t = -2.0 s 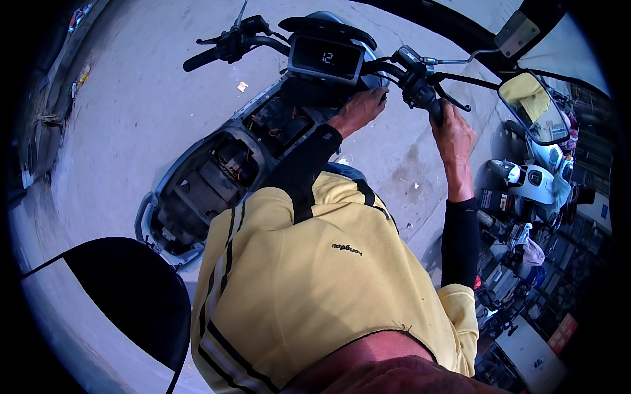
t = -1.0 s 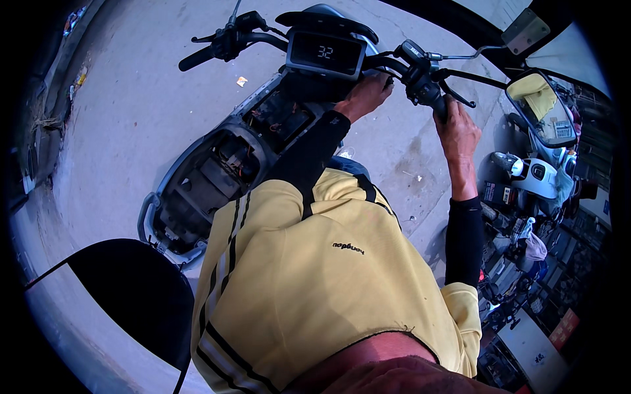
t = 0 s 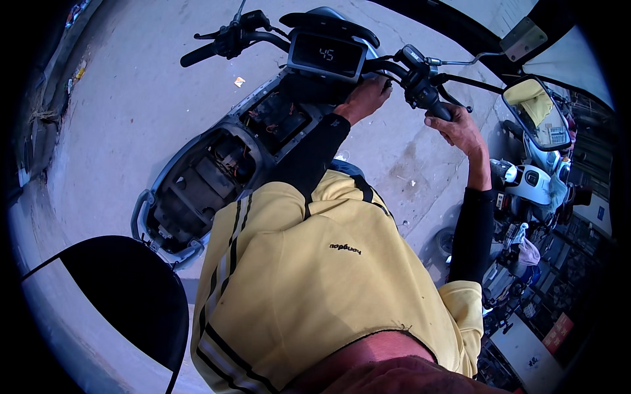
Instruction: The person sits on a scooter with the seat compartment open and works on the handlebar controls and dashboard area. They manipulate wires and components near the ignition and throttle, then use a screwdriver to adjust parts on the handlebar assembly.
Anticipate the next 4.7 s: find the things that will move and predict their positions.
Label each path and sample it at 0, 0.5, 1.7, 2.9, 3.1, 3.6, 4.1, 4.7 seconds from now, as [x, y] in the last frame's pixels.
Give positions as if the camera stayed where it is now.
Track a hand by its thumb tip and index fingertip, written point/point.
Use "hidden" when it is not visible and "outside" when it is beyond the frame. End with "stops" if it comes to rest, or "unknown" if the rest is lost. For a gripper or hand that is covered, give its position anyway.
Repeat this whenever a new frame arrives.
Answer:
right hand: [425, 119]/[432, 120] [425, 119]/[431, 118] [427, 125]/[434, 124] [445, 131]/[453, 110] [445, 131]/[452, 109] [444, 129]/[452, 107] [442, 126]/[448, 108] [440, 122]/[445, 106]

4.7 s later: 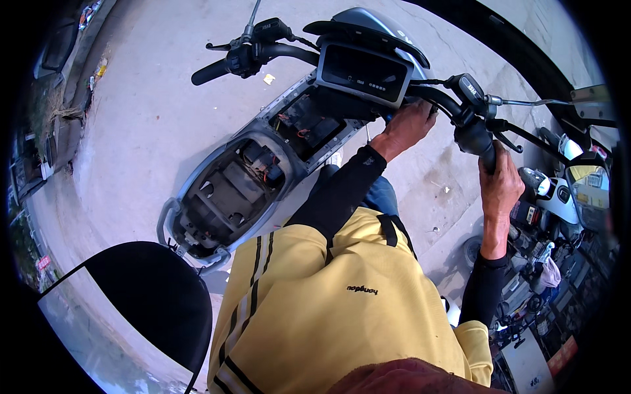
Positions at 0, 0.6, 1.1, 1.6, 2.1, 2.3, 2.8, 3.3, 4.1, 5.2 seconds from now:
scooter handlebar with dashboard: [363, 74] [361, 72] [360, 70] [360, 67] [360, 66] [360, 67] [359, 65] stops
right hand: [486, 158]/[495, 141] [484, 156]/[493, 140] [484, 155]/[492, 139] [483, 155]/[493, 138] [482, 153]/[491, 137] [484, 154]/[493, 137] [483, 153]/[491, 138] [482, 152]/[491, 137] [469, 157]/[481, 148] [478, 153]/[488, 141]

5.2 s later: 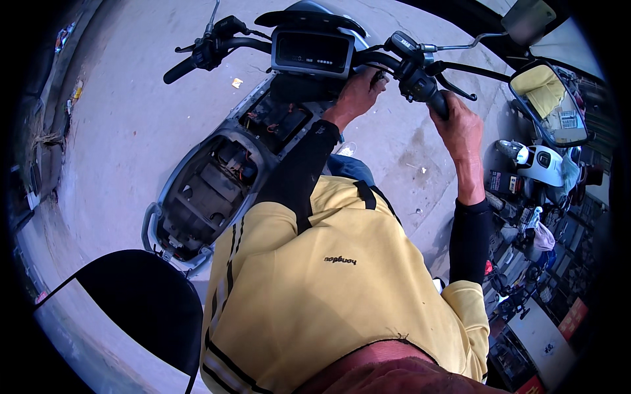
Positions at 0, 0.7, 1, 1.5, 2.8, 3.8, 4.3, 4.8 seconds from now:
keys with black fob: [377, 79] [377, 78] [374, 78] [375, 81] [337, 108] hidden hidden hidden
left hand: [385, 82]/[384, 73] [380, 81]/[381, 75] [379, 81]/[379, 75] [381, 86]/[380, 74] [336, 106]/[332, 103] [337, 92]/[336, 91] [334, 156]/[329, 146] [341, 203]/[340, 205]
right hand: [433, 109]/[441, 96] [434, 107]/[448, 90] [431, 101]/[455, 75] [428, 105]/[451, 76] [428, 113]/[436, 86] [416, 191]/[410, 183] [408, 191]/[403, 188] [428, 187]/[424, 189]

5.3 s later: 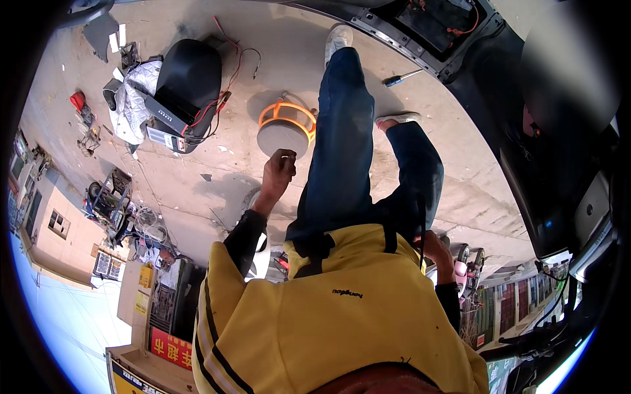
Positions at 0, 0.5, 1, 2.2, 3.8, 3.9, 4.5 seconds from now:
blue-handled screwdriver: [401, 78] [401, 78] [401, 78] [406, 77] [405, 55] [402, 56] [403, 89]
scooter handlebar with dashboard: [605, 239] [605, 239] [605, 239] [605, 239] hidden hidden [479, 346]
left hand: [297, 162]/[296, 158] [293, 138]/[295, 126] [290, 112]/[290, 104] [453, 136]/[462, 136] [557, 286]/[564, 285] [561, 281]/[565, 281] [444, 358]/[454, 386]
right hand: [415, 243]/[414, 244] [431, 162]/[434, 164] [427, 145]/[429, 147] [399, 96]/[402, 92] [394, 67]/[400, 67] [399, 70]/[406, 68] [410, 123]/[417, 113]

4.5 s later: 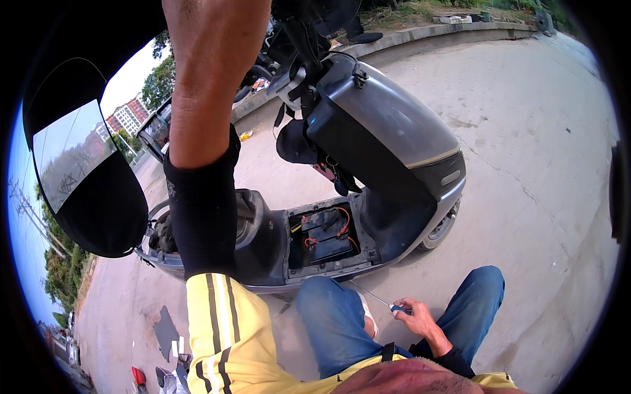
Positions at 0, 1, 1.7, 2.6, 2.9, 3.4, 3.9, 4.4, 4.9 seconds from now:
blue-handled screwdriver: [385, 303] [375, 215] [346, 165] [321, 141] [322, 139] [321, 139] [321, 137] [317, 141] [322, 136]
scooter handlebar with dashboard: [288, 15] [266, 25] [287, 35] [260, 39] stops
right hand: [399, 312]/[400, 301] [395, 259]/[391, 237] [374, 201]/[366, 185] [346, 179]/[335, 162] [346, 175]/[336, 159] [347, 171]/[332, 160] [350, 162]/[323, 176] [339, 166]/[321, 161] [362, 162]/[337, 168]

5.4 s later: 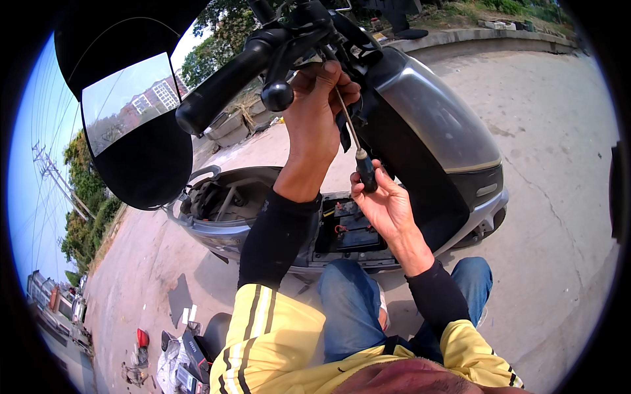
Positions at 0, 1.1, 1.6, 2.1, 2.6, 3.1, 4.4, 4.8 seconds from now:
blue-handled screwdriver: [354, 135] [359, 140] [359, 141] [363, 139] [366, 139] [367, 136] [364, 131] [361, 132]
left hand: [323, 66]/[335, 68] [312, 54]/[327, 51] [316, 61]/[330, 58] [310, 52]/[329, 49] [311, 51]/[329, 48] [312, 52]/[330, 49] [313, 51]/[329, 48] [314, 50]/[335, 49]
right hand: [383, 165]/[367, 164] [386, 172]/[367, 167] [378, 174]/[360, 166] [363, 165]/[366, 156] [366, 143]/[360, 146] [364, 134]/[359, 136] [358, 126]/[357, 130] [353, 123]/[354, 127]

